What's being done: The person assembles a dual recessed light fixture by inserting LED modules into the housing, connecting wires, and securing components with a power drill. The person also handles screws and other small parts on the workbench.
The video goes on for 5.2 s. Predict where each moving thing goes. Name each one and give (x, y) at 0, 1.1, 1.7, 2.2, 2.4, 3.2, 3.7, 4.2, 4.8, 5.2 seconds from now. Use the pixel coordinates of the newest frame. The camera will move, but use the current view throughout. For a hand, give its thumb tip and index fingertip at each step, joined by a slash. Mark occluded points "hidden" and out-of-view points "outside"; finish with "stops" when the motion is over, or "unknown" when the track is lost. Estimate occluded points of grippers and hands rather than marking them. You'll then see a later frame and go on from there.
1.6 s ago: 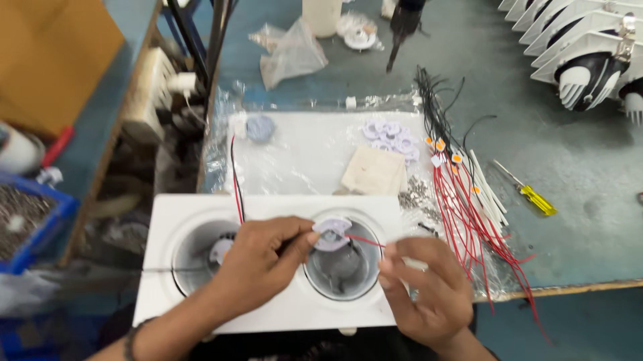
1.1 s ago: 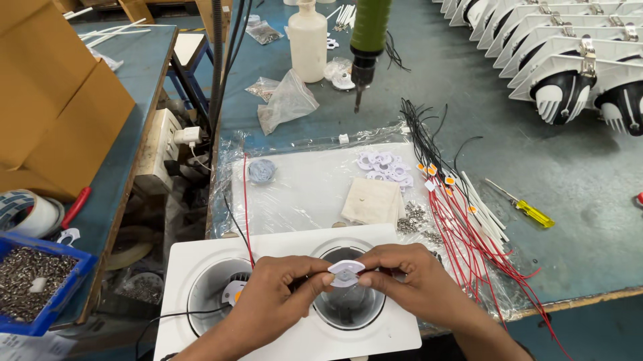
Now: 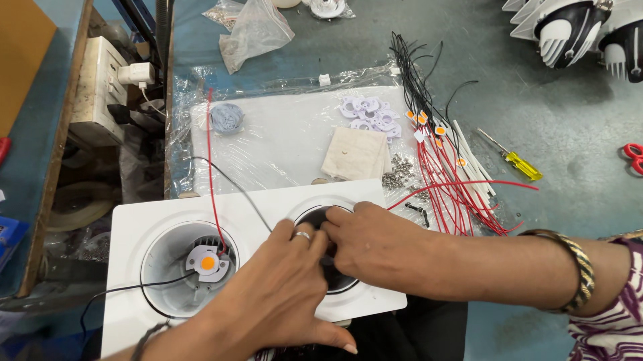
white LED module with red and black wires: hidden (322, 254) (319, 254) (320, 252) (321, 255) (296, 260) (298, 261) (307, 261) stops
left hand: (350, 354)/(282, 281) (373, 354)/(329, 257) (370, 341)/(326, 259) (374, 339)/(329, 257) (362, 334)/(324, 265) (293, 289)/(294, 265) (297, 288)/(295, 262) (308, 293)/(310, 272) (302, 292)/(306, 264) (309, 291)/(307, 276)
right hand: (358, 266)/(357, 257) (458, 235)/(427, 211) (522, 195)/(517, 193) (467, 208)/(463, 203) (455, 209)/(453, 203) (407, 187)/(407, 184) (400, 188)/(403, 188) (413, 193)/(411, 184) (398, 195)/(401, 192) (395, 191)/(401, 191)

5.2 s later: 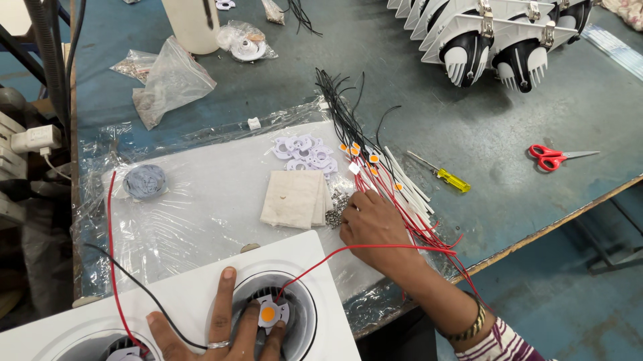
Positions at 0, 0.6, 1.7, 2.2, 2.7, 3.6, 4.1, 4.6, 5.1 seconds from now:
white LED module with red and black wires: (268, 314) (281, 307) (287, 303) (295, 293) (281, 304) (278, 307) (280, 309) (277, 308) (271, 310)
green electric screwdriver: (207, 8) (207, 8) (207, 8) (207, 8) (207, 55) (412, 205) (390, 259) (382, 185) (414, 124)
left hand: (273, 348)/(269, 331) outside/(282, 315) outside/(281, 359) (301, 321)/(289, 323) outside/(278, 340) outside/(275, 360) outside outside/(280, 330) outside/(274, 318)
right hand: (344, 223)/(349, 222) (365, 341)/(367, 328) (316, 198)/(306, 182) unknown

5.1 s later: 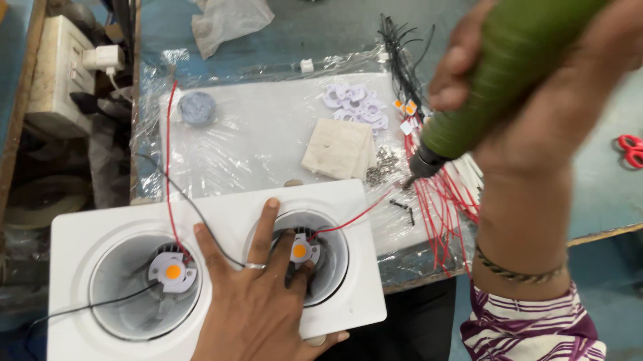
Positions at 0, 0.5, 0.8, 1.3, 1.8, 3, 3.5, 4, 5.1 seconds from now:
white LED module with red and black wires: (300, 251) (289, 255) (285, 258) (296, 264) (300, 258) (300, 251) stops
green electric screwdriver: (507, 65) outside outside outside outside outside outside outside (398, 230)
left hand: (338, 337)/(301, 261) (289, 287)/(289, 271) (253, 280)/(249, 232) (305, 278)/(296, 245) (311, 270)/(312, 238) (299, 353)/(256, 248) (277, 308)/(253, 244) (295, 325)/(246, 247) (273, 319)/(252, 252)
right hand: (593, 47)/(479, 79) (390, 154)/(390, 153) (391, 181)/(391, 178) (407, 169)/(404, 165) (396, 182)/(401, 180) (349, 210)/(318, 203) outside outside (537, 274)/(405, 199)

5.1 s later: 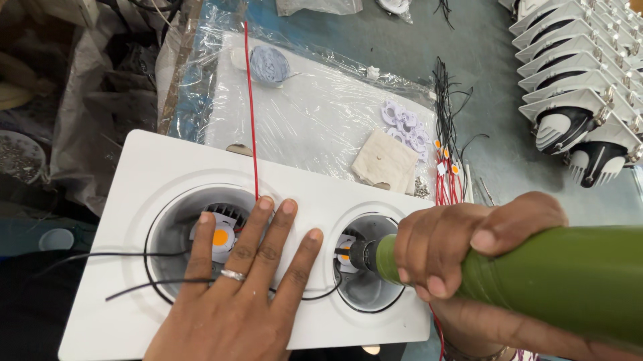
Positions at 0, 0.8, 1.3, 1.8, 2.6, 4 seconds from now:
white dual recessed light housing: (263, 253) (263, 253) (281, 285) (274, 238) (285, 253) (232, 225)
white LED module with red and black wires: (347, 254) (347, 254) (363, 244) (340, 210) (358, 217) (329, 212)
green electric screwdriver: (522, 276) (570, 169) hidden hidden hidden hidden
left hand: (308, 319)/(304, 242) (399, 226)/(362, 150) (362, 230)/(332, 215) (340, 174)/(318, 148) (372, 201)/(341, 179) (329, 191)/(286, 161)
right hand: (633, 347)/(496, 244) outside/(519, 198) (466, 269)/(462, 235) (349, 214)/(370, 206) (396, 243)/(399, 232) (442, 263)/(440, 253)

